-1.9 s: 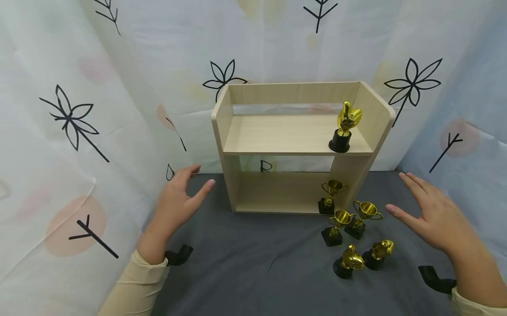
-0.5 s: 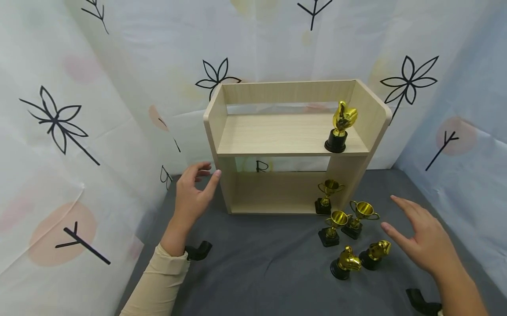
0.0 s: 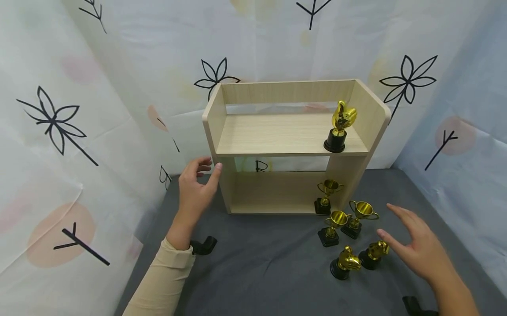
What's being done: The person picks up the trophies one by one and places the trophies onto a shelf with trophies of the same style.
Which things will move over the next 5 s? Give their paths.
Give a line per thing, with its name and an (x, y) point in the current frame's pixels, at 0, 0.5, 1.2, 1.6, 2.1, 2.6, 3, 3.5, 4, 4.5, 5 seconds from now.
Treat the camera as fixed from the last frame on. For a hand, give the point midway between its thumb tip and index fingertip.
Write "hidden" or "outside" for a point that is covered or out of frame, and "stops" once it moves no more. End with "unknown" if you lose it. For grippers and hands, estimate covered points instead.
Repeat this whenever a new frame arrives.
left hand: (215, 162) (213, 156) (214, 153) (215, 152) stops
right hand: (383, 218) (379, 223) (379, 233) (375, 237) (372, 240) (371, 243) (370, 246) (373, 246) (377, 246) stops

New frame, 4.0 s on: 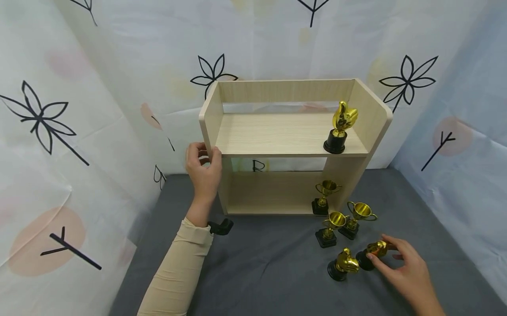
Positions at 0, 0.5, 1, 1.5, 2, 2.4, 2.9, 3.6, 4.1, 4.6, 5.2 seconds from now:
gold thumbs-up trophy with round black base: (372, 254) (373, 254) (373, 254) (375, 253) (379, 250) (380, 248) (379, 245) (380, 242) (385, 240) (385, 238) (388, 232)
right hand: (375, 247) (376, 249) (377, 249) (380, 248) (383, 246) (386, 245) (385, 243) (388, 238) (393, 237) (394, 235) (399, 228)

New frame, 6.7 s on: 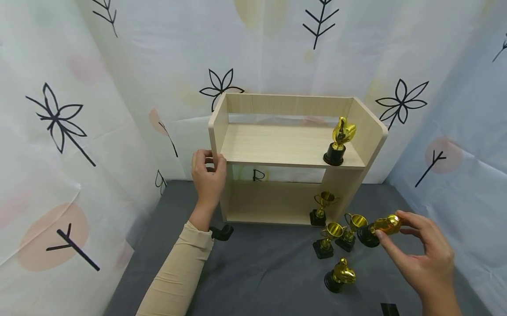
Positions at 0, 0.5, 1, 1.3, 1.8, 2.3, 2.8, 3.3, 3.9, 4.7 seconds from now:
gold thumbs-up trophy with round black base: (379, 229) (377, 227) (374, 225) (372, 223) (369, 221) (367, 219) (362, 217) (356, 214) (347, 211) (339, 207)
right hand: (388, 224) (384, 221) (382, 219) (380, 217) (377, 215) (375, 212) (371, 210) (364, 206) (355, 203) (346, 198)

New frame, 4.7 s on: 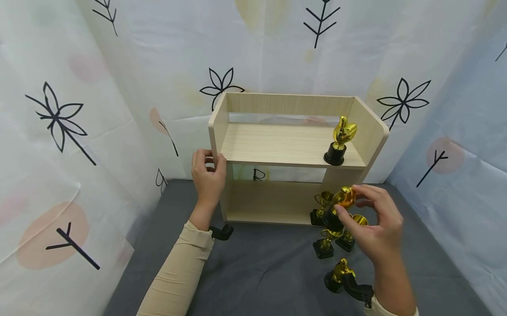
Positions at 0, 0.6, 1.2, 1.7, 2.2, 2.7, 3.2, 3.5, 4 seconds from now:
gold thumbs-up trophy with round black base: (339, 207) (334, 205) (328, 201) (327, 199) (328, 197) (326, 194) (324, 189) (323, 186) (323, 178)
right hand: (346, 198) (339, 196) (333, 192) (335, 191) (334, 189) (334, 187) (331, 181) (331, 178) (331, 169)

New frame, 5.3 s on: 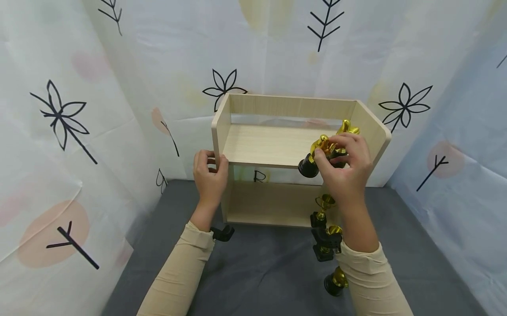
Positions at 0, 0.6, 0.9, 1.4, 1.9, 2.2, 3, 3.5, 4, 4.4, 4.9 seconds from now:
gold thumbs-up trophy with round black base: (316, 155) (310, 152) (309, 149) (308, 146) (303, 143) stops
right hand: (323, 144) (315, 141) (311, 137) (309, 135) (303, 132) (303, 131) (306, 133) (308, 138) (310, 146) (311, 153) (311, 161)

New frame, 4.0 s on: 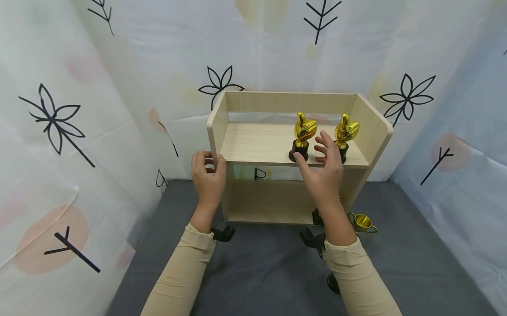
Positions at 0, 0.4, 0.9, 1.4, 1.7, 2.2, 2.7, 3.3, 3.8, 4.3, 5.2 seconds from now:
right hand: (308, 143) (309, 150) (309, 158) (316, 165) (321, 167) (329, 172) (342, 178) (349, 188) (356, 198) (356, 204) (369, 213)

